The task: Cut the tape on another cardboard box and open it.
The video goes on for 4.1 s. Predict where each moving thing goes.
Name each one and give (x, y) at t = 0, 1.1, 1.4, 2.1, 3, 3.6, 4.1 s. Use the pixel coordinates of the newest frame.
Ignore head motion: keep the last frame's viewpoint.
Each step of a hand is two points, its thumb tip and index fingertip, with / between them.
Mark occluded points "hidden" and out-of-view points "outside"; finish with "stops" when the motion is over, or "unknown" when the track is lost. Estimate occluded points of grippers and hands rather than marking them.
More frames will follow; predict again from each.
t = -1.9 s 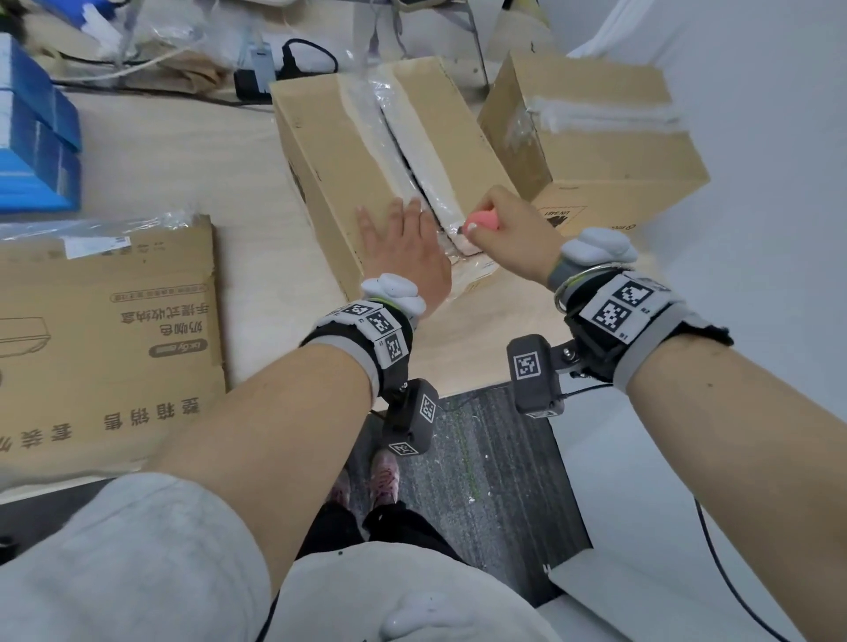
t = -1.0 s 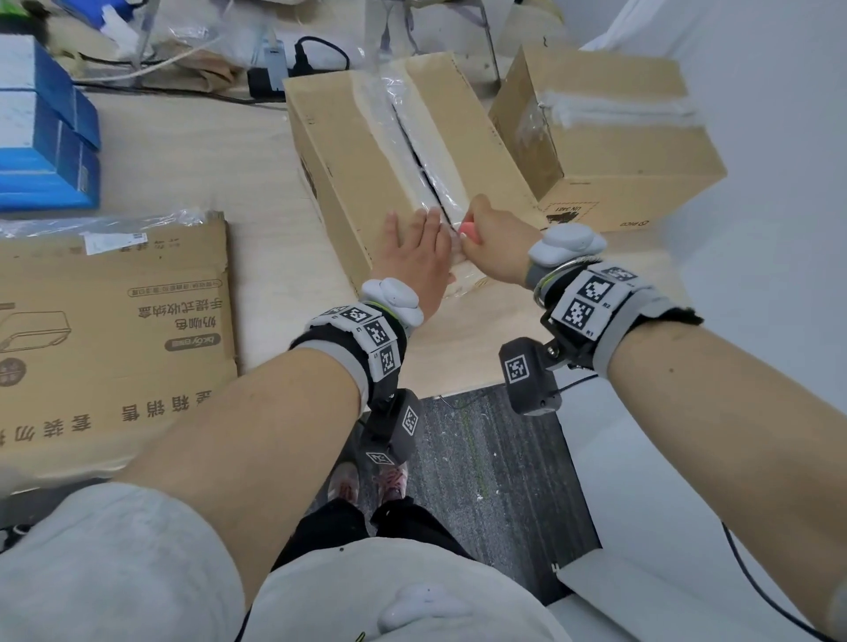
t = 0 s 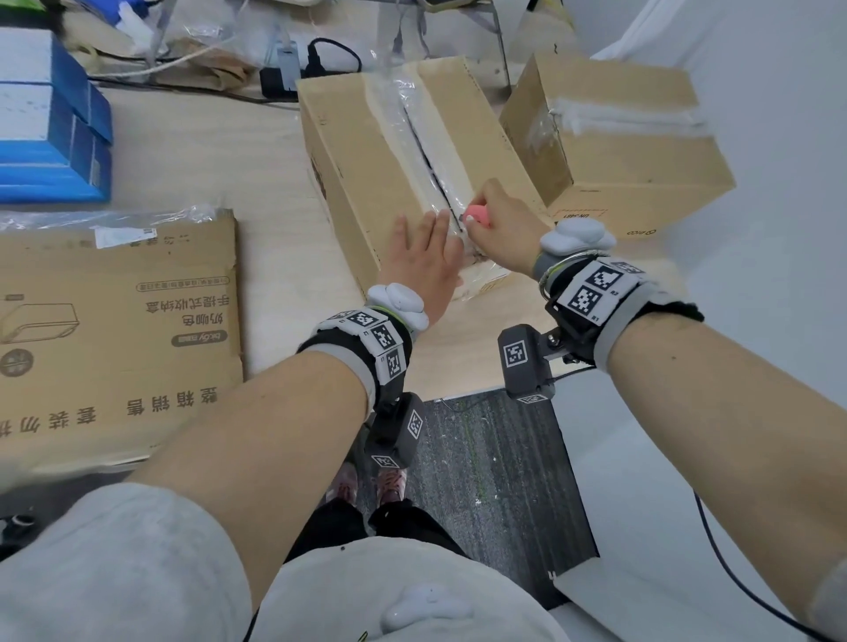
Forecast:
brown cardboard box with clear tape: (414, 165) (412, 168) (411, 169) (414, 173) (413, 185) stops
small pink box cutter: (476, 214) (482, 242) (501, 232) (446, 102) (392, 73) (398, 85) (396, 92)
left hand: (458, 272)/(445, 229) (457, 270)/(447, 233) (461, 273)/(446, 223) (387, 131)/(389, 105) (392, 127)/(380, 99) stops
right hand: (468, 215)/(474, 208) (478, 243)/(485, 238) (493, 234)/(497, 231) (434, 96)/(445, 92) (390, 76)/(393, 68) (391, 88)/(397, 80) (393, 96)/(401, 83)

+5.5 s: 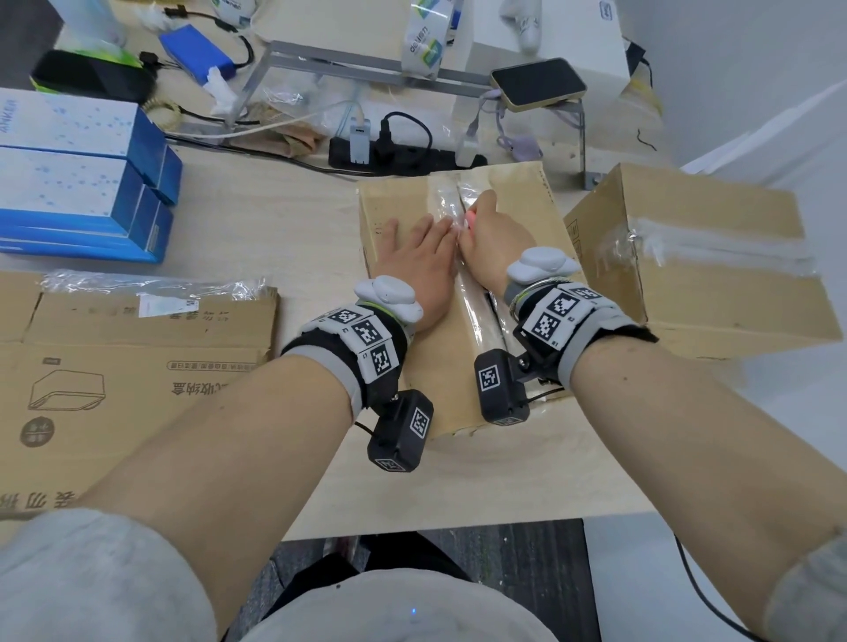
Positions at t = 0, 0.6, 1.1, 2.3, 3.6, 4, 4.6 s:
small pink box cutter: (470, 218) (474, 228) (472, 238) (483, 262) (492, 289) (498, 292) (495, 305)
left hand: (453, 253)/(452, 221) (454, 269)/(455, 234) (450, 279)/(456, 243) (473, 302)/(466, 262) (484, 326)/(469, 281) (485, 333)/(472, 285) (484, 344)/(474, 300)
right hand: (464, 223)/(477, 216) (468, 234)/(480, 223) (471, 242)/(481, 233) (479, 264)/(490, 255) (489, 295)/(497, 287) (494, 299)/(503, 289) (494, 313)/(502, 301)

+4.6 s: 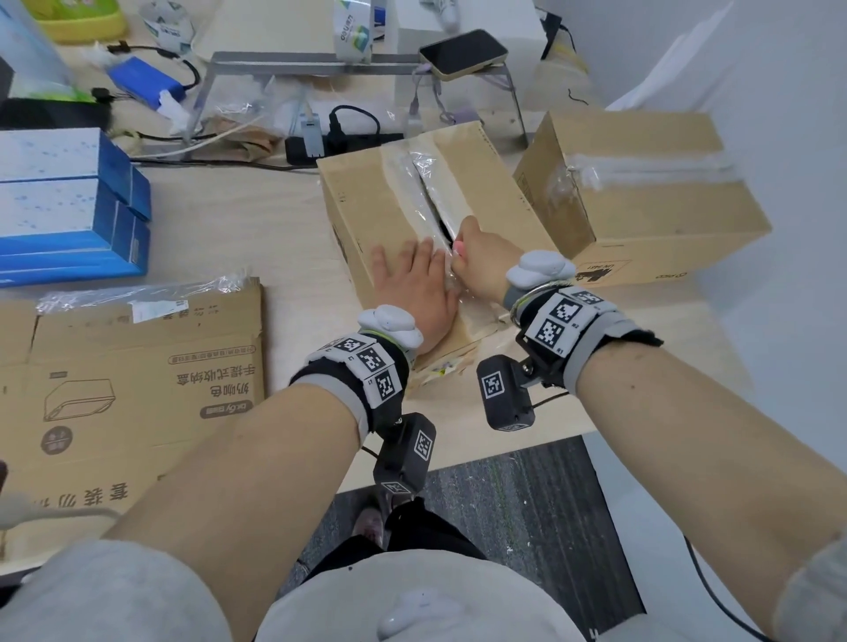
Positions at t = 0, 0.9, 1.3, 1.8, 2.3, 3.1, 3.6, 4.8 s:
brown cardboard box with clear tape: (429, 236) (434, 238) (435, 238) (433, 241) (435, 243) (442, 243) (444, 247) (434, 262)
small pink box cutter: (458, 248) (474, 258) (475, 266) (484, 274) (483, 282) (499, 301) (509, 317) (566, 331)
left hand: (453, 281)/(438, 247) (468, 298)/(450, 259) (471, 300)/(451, 260) (473, 303)/(454, 261) (485, 324)/(461, 279) (476, 341)/(464, 278) (446, 354)/(472, 296) (496, 324)/(499, 287)
right hand: (457, 254)/(463, 243) (468, 261)/(478, 252) (470, 270)/(482, 262) (479, 279)/(489, 270) (481, 288)/(493, 276) (496, 308)/(504, 297) (505, 323)/(513, 312) (554, 328)/(558, 322)

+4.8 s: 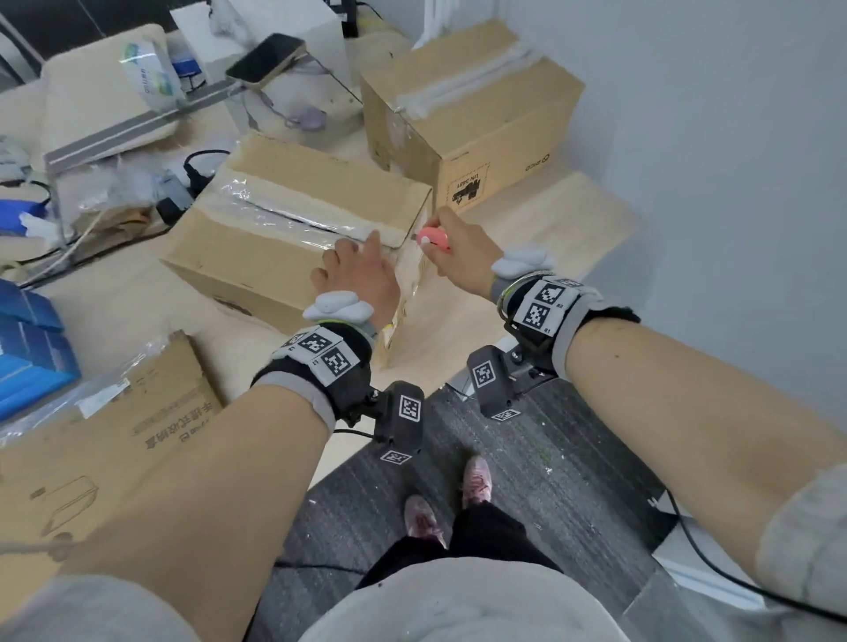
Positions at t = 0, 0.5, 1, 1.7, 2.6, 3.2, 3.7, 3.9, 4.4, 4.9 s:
small pink box cutter: (434, 237) (423, 240) (426, 246) (419, 258) (410, 271) (432, 257) (423, 251) (421, 252) (417, 254) (415, 256)
left hand: (380, 261)/(370, 232) (379, 249)/(380, 244) (374, 248)/(379, 239) (381, 252)/(387, 254) (379, 249)/(389, 251) (370, 226)/(381, 221) (379, 240)/(405, 204) (387, 245)/(403, 196) (385, 251)/(397, 230) (386, 251)/(393, 237)
right hand: (421, 239)/(426, 234) (414, 240)/(419, 237) (420, 243)/(423, 245) (417, 253)/(416, 247) (415, 263)/(412, 264) (434, 250)/(434, 251) (418, 246)/(426, 248) (417, 246)/(426, 249) (415, 246)/(424, 249) (417, 252)/(421, 258)

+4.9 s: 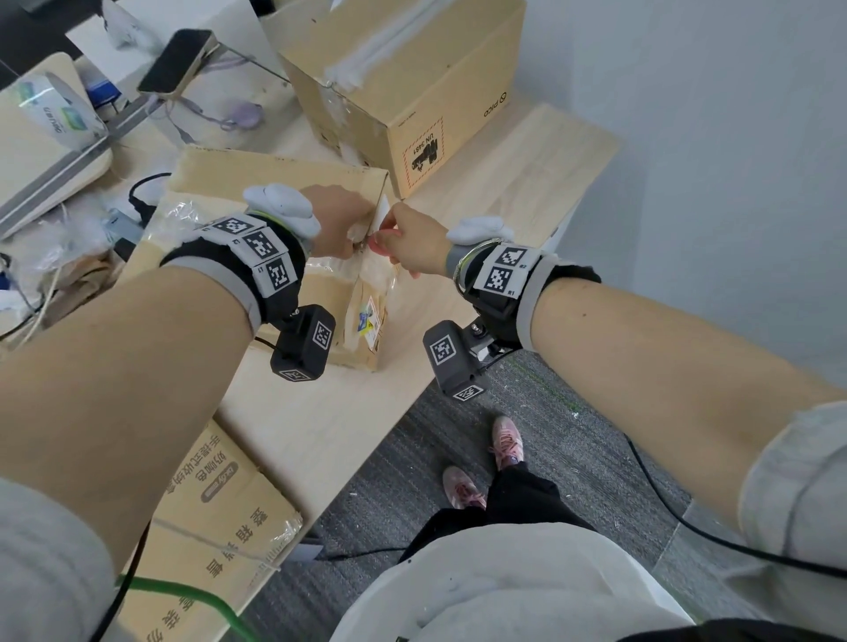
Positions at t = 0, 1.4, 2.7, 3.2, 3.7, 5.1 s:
brown cardboard box with clear tape: (271, 245) (260, 260) (286, 290) (299, 273) (313, 248) (295, 232)
small pink box cutter: (381, 241) (270, 264) (346, 265) (360, 253) (417, 170) (423, 266)
left hand: (351, 242)/(355, 225) (217, 281)/(191, 263) (330, 343)/(318, 350) (333, 319)/(310, 280) (379, 320)/(338, 272) (390, 256)/(374, 254)
right hand: (382, 236)/(388, 241) (273, 345)/(262, 273) (363, 320)/(331, 272) (371, 339)/(351, 264) (424, 223)/(410, 174) (421, 259)/(415, 256)

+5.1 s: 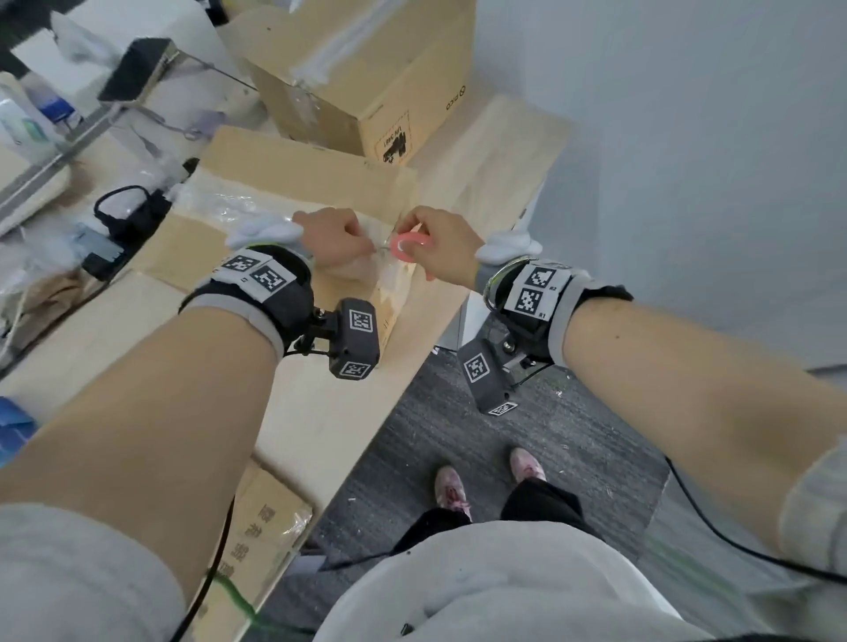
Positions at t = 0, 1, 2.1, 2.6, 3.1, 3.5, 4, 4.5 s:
small pink box cutter: (408, 245) (407, 250) (417, 230) (416, 235) (408, 233) (411, 234) (407, 231) (397, 238)
right hand: (406, 239)/(399, 237) (410, 241)/(406, 244) (420, 223)/(421, 223) (427, 231)/(421, 227) (414, 229)/(415, 228) (413, 229)/(413, 233) (406, 228)/(409, 241) (394, 235)/(397, 244)

